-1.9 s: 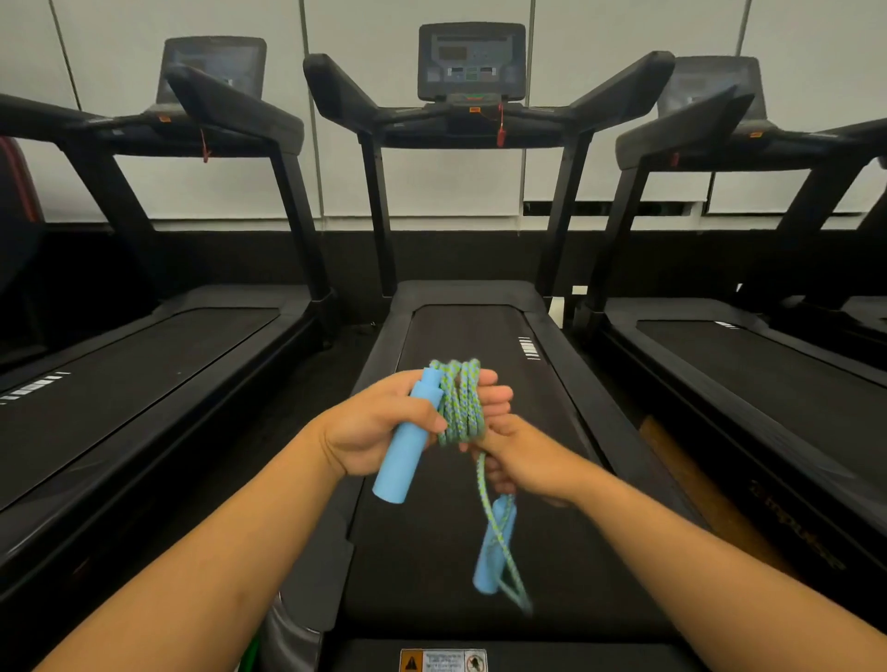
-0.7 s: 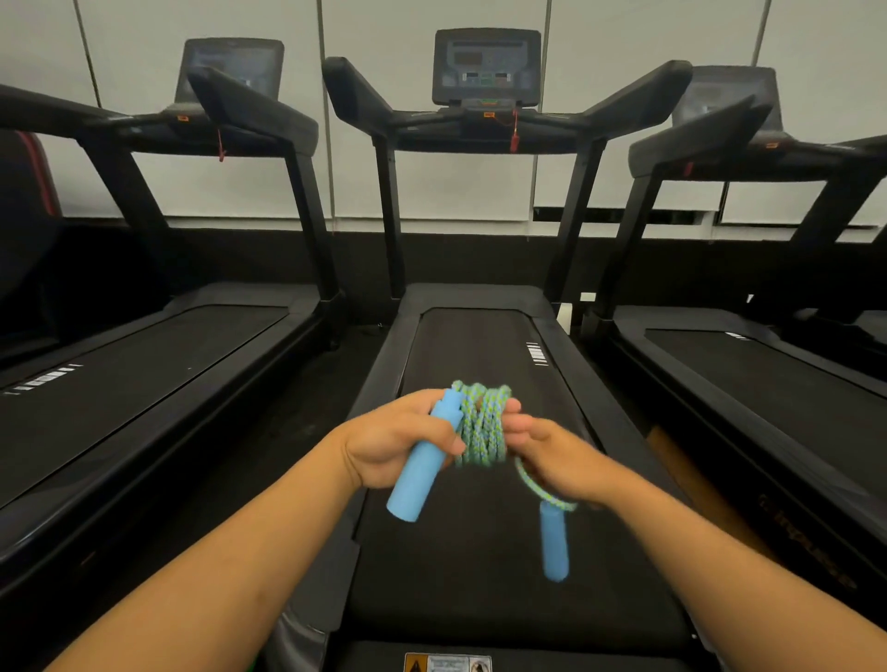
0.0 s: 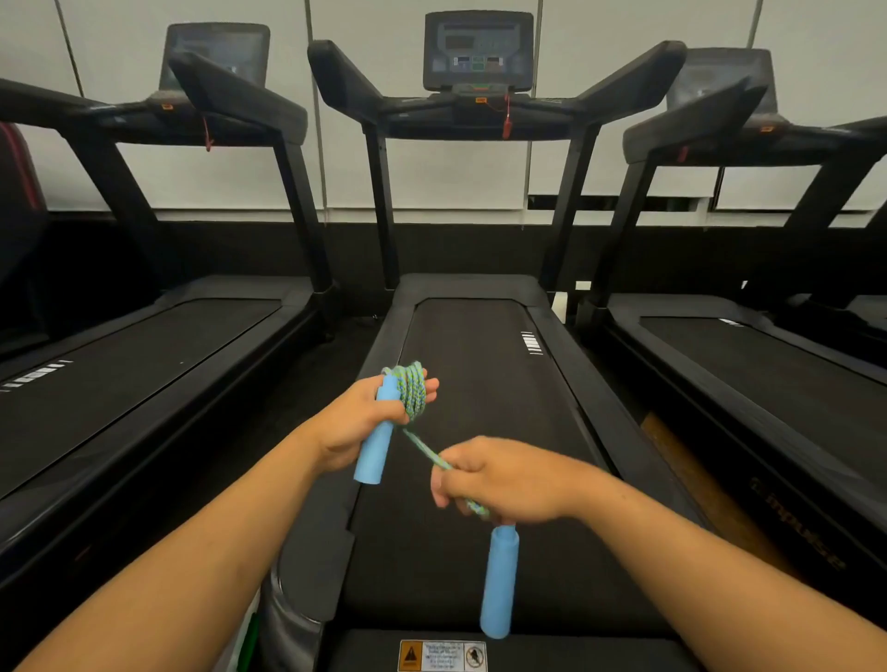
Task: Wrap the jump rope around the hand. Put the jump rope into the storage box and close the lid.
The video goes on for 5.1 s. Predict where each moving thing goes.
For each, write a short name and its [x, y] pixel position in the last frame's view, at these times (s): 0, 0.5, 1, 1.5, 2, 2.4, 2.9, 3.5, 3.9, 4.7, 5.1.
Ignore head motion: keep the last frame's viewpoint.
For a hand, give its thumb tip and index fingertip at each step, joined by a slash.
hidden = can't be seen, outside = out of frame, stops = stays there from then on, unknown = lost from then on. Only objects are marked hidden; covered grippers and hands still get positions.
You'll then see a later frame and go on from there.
green jump rope with blue handles: [407, 398] [486, 450] [441, 387] [418, 399] [474, 432] [448, 428] [434, 434] [306, 433] [217, 497] [190, 616] [196, 645]
left hand: [407, 422]/[431, 382] [457, 483]/[510, 448] [439, 401]/[467, 357] [412, 426]/[434, 398] [459, 459]/[498, 446] [462, 406]/[472, 408] [447, 409]/[453, 418] [310, 407]/[316, 412] [221, 475]/[225, 480] [195, 600]/[190, 605] [199, 628]/[197, 628]
right hand: [437, 478]/[440, 503] [531, 366]/[535, 381] [432, 463]/[443, 488] [473, 481]/[462, 462] [507, 420]/[493, 396] [486, 380]/[440, 408] [431, 409]/[424, 416] [300, 415]/[300, 414] [212, 486]/[213, 484] [189, 603]/[195, 601] [200, 624]/[215, 626]

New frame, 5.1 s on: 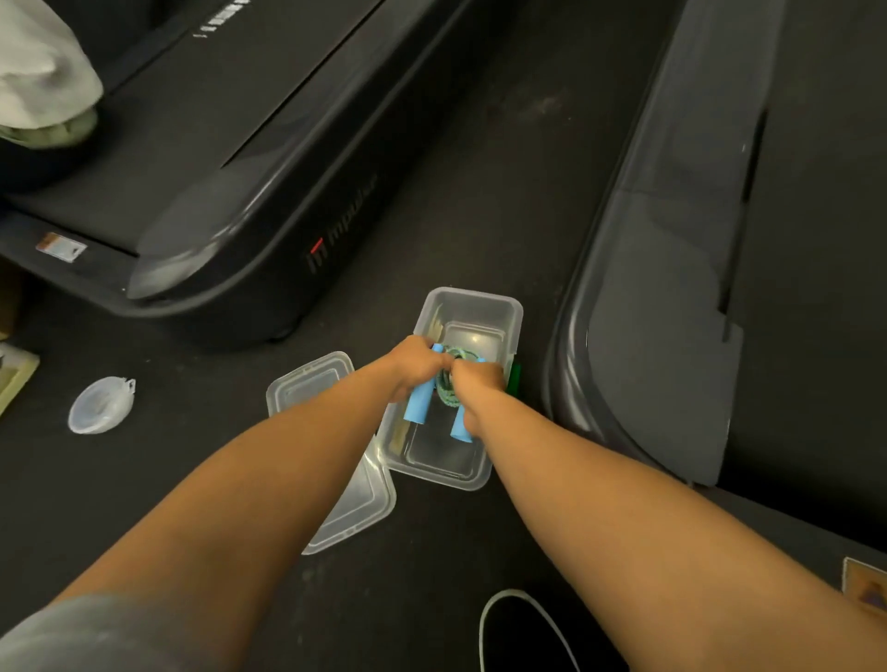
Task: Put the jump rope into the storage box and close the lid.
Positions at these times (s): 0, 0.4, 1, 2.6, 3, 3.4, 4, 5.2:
green jump rope with blue handles: [449, 387] [446, 403] [454, 397] [448, 402] [448, 402] [448, 402] [448, 402] [425, 437]
clear storage box with green latches: [453, 389] [453, 389] [453, 389] [453, 389] [453, 389] [453, 389] [453, 389] [418, 444]
clear rectangular plastic lid: [330, 452] [330, 452] [327, 450] [386, 325] [450, 385] [449, 390] [442, 387] [415, 437]
left hand: [449, 367]/[447, 365] [445, 376]/[439, 379] [382, 444]/[374, 450] [336, 408]/[317, 407] [403, 468]/[397, 449] [396, 465]/[385, 441] [387, 449]/[377, 433] [391, 431]/[372, 431]
right hand: [451, 365]/[465, 365] [459, 369]/[464, 379] [468, 390]/[475, 385] [441, 303]/[456, 277] [484, 350]/[514, 317] [488, 344]/[530, 327] [493, 374]/[522, 359] [464, 413]/[475, 434]

